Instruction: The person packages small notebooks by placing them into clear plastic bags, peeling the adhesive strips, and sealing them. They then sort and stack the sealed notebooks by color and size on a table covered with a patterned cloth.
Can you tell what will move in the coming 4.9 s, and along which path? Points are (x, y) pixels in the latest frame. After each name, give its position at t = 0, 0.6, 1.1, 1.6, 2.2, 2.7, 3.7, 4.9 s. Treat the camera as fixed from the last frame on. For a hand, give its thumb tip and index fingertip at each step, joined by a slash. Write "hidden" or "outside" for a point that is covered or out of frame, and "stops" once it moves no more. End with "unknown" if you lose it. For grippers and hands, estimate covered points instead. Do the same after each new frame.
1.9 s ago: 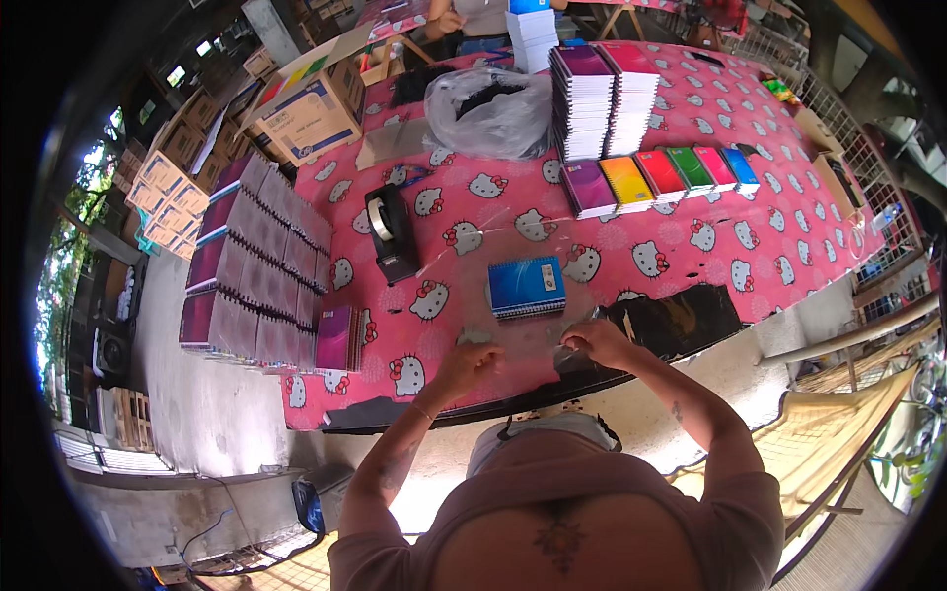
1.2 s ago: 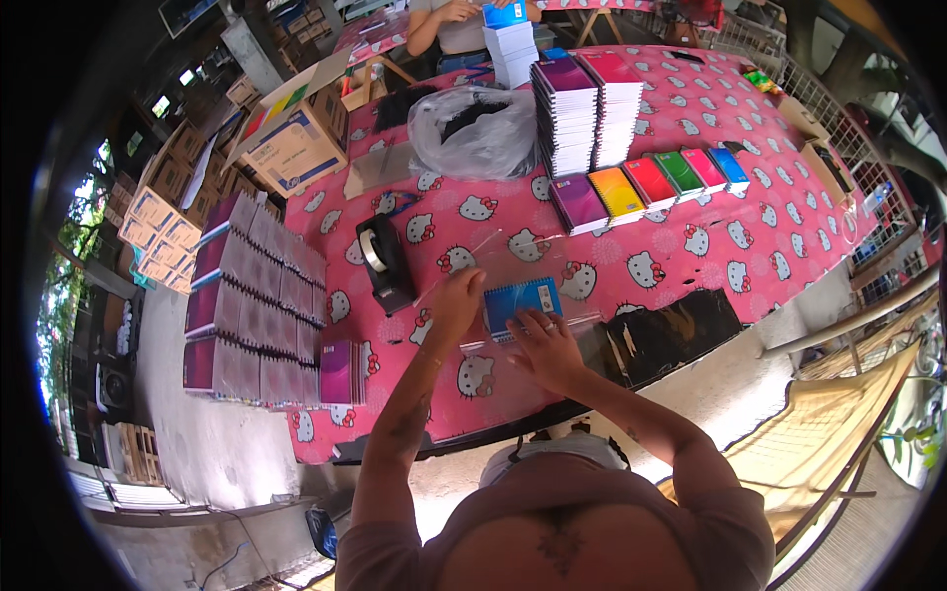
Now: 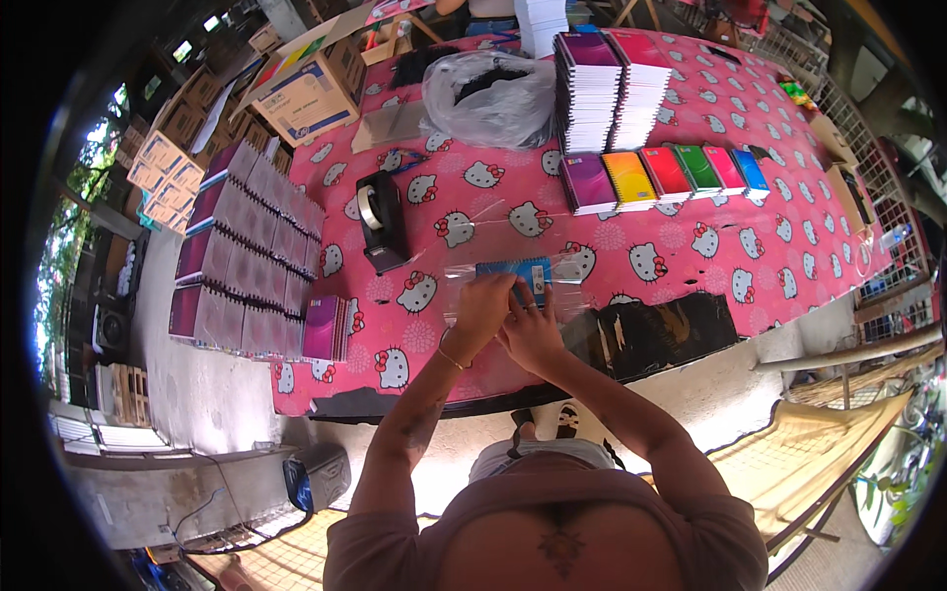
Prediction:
left hand: (507, 291)/(513, 280) (475, 300)/(469, 283) (379, 261)/(384, 260) (514, 273)/(503, 284) (525, 302)/(522, 289) (387, 250)/(376, 246) (475, 273)/(481, 263) (497, 296)/(499, 274)
right hand: (501, 330)/(501, 296) (535, 308)/(529, 280) (533, 313)/(528, 285) (528, 318)/(527, 292) (513, 242)/(514, 248) (536, 293)/(525, 269) (503, 294)/(501, 254) (522, 289)/(515, 266)

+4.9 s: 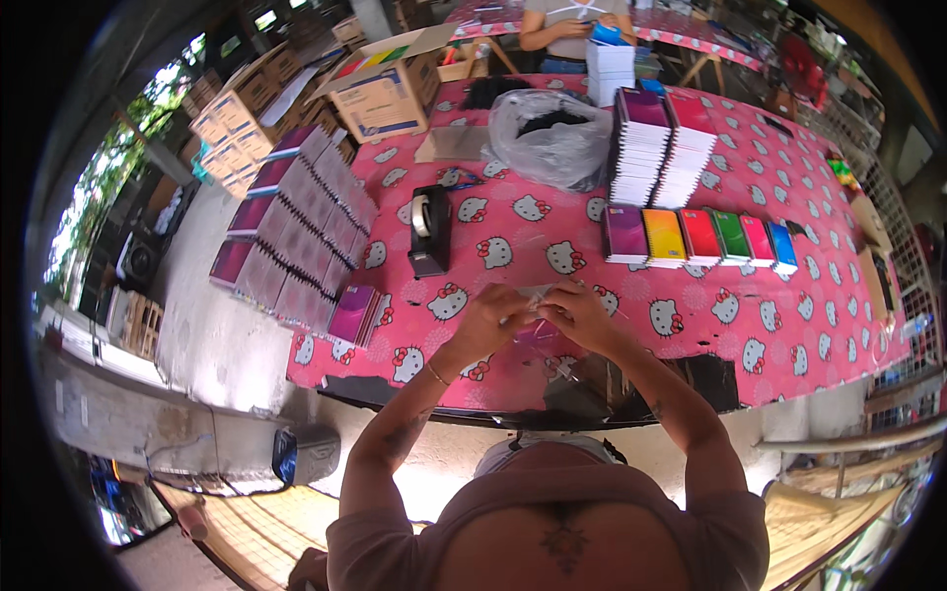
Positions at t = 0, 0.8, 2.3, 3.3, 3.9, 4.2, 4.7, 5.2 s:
stack of small spiral notebooks: (537, 319) (539, 315) (548, 287) (546, 330) (538, 330) (551, 332) (552, 331) (554, 340)
clear plastic wrapper: (537, 310) (539, 313) (549, 287) (546, 327) (540, 319) (553, 325) (556, 320) (555, 335)
left hand: (520, 320)/(526, 301) (420, 244)/(420, 246) (546, 306)/(512, 265) (415, 245)/(415, 245) (518, 310)/(528, 300) (529, 311)/(537, 305) (558, 293)/(560, 261) (540, 344)/(551, 315)
right hand: (544, 319)/(542, 296) (547, 297)/(552, 278) (539, 344)/(534, 343) (557, 312)/(561, 293) (520, 337)/(529, 313) (569, 343)/(590, 310) (571, 337)/(572, 312) (568, 347)/(561, 313)

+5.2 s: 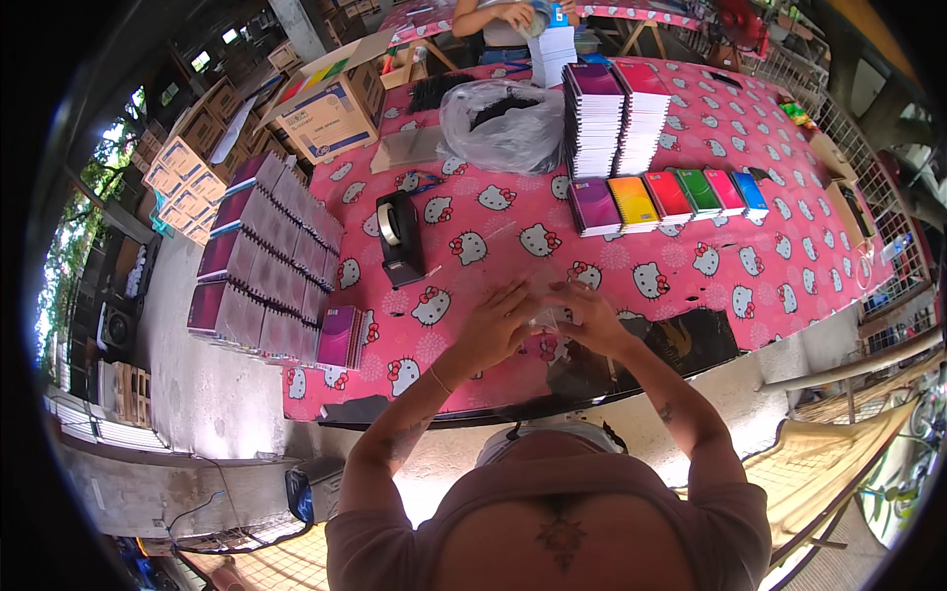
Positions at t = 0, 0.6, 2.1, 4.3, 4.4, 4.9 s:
stack of small spiral notebooks: (546, 324) (548, 314) (538, 318) (378, 315) stops
left hand: (532, 330)/(538, 299) (537, 297)/(532, 283) (525, 324)/(522, 294) (734, 260)/(725, 255) (702, 246)/(693, 233) (708, 289)/(711, 268)
right hand: (560, 328)/(548, 295) (556, 306)/(561, 285) (557, 359)/(573, 322) (722, 259)/(713, 250) (708, 232)/(700, 215) (729, 299)/(722, 286)

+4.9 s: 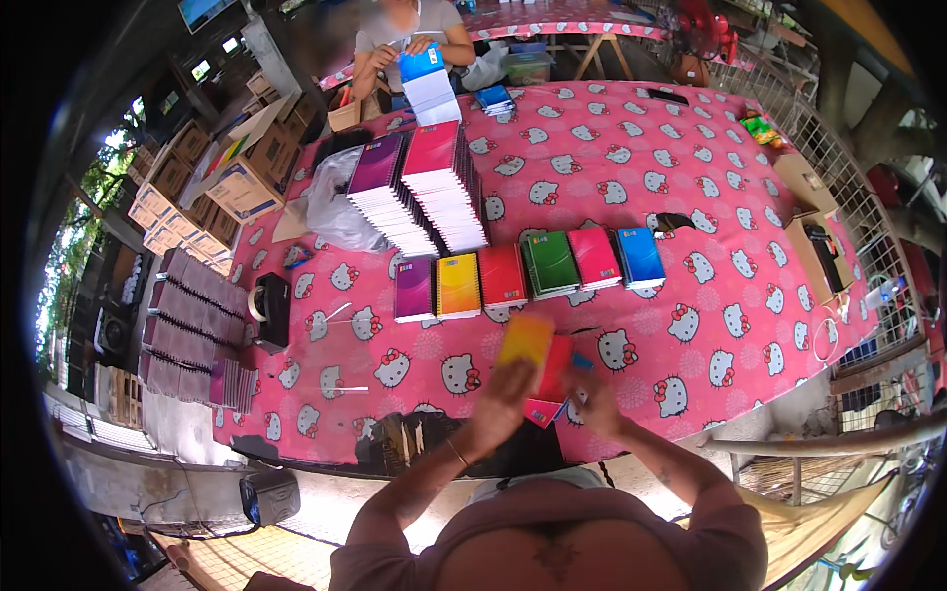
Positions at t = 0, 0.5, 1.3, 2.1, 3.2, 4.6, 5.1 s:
stack of assorted colored spiral notebooks: (545, 378) (541, 377) (541, 377) (547, 375) (546, 374) (356, 416) (345, 419)
left hand: (526, 389)/(531, 366) (549, 284)/(552, 267) (462, 303)/(464, 284) (412, 289)/(386, 293) (534, 365)/(527, 339) (376, 435)/(354, 384) (367, 440)/(331, 379)
right hand: (572, 397)/(561, 381) (648, 292)/(649, 273) (511, 299)/(497, 284) (588, 353)/(607, 330) (567, 368)/(576, 357) (354, 435)/(367, 388) (355, 434)/(366, 388)

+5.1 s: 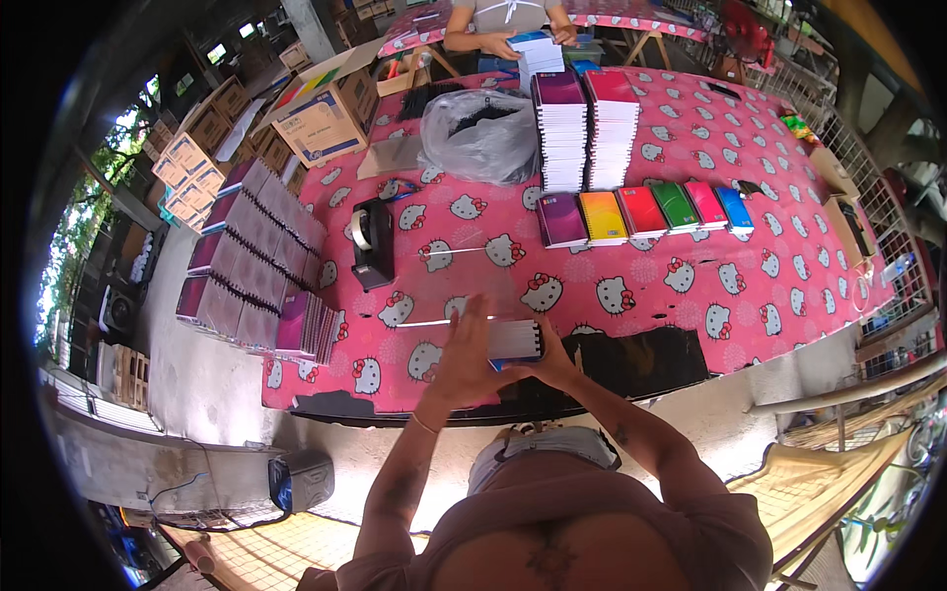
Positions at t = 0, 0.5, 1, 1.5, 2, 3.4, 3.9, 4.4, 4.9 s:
stack of assorted colored spiral notebooks: (512, 341) (442, 331) (475, 309) (466, 308) (466, 308) (469, 307) (469, 306) (473, 305) (461, 306)
clear plastic wrapper: (471, 303) (471, 303) (471, 303) (471, 303) (446, 349) (452, 293) (462, 295) (466, 301) (448, 303)
left hand: (525, 370)/(489, 298) (430, 312)/(412, 326) (454, 283)/(446, 315) (420, 301)/(434, 314) (440, 383)/(445, 375) (454, 257)/(452, 253) (467, 259)/(463, 254) (454, 290)/(461, 284) (460, 317)/(465, 307)
right hand: (505, 367)/(517, 312) (488, 352)/(493, 300) (514, 313)/(519, 293) (508, 307)/(507, 307) (507, 364)/(505, 358) (458, 355)/(454, 322) (462, 355)/(453, 322) (461, 351)/(453, 320) (464, 337)/(465, 309)

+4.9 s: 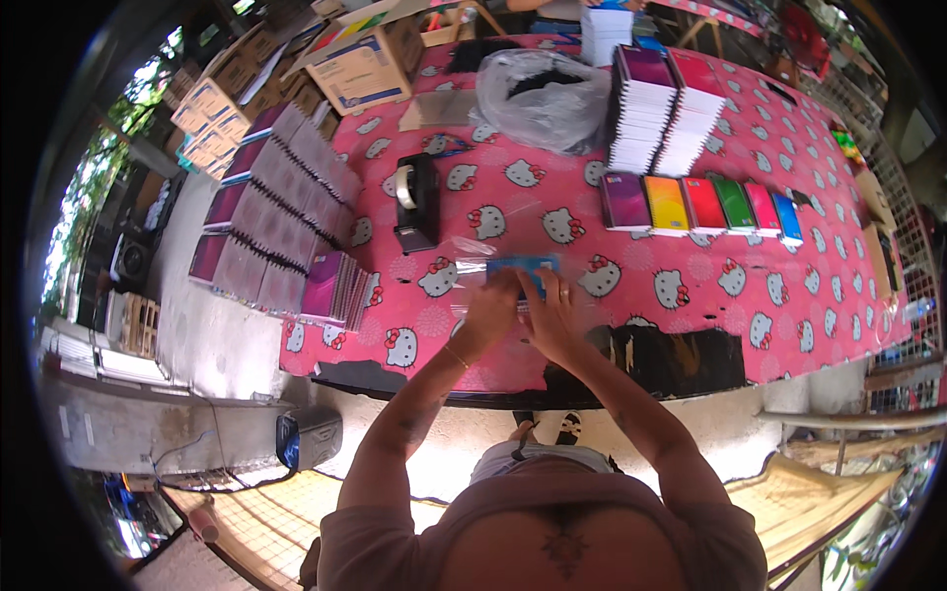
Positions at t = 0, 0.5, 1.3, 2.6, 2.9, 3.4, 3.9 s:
left hand: (521, 289)/(527, 279) (526, 302)/(530, 286) (424, 243)/(423, 246) (405, 235)/(397, 225) (420, 235)/(427, 237) (490, 258)/(499, 245) (529, 261)/(542, 249)
right hand: (521, 311)/(527, 282) (545, 309)/(543, 285) (544, 313)/(544, 287) (543, 289)/(536, 265) (525, 283)/(521, 258) (495, 292)/(494, 265) (537, 312)/(530, 278)

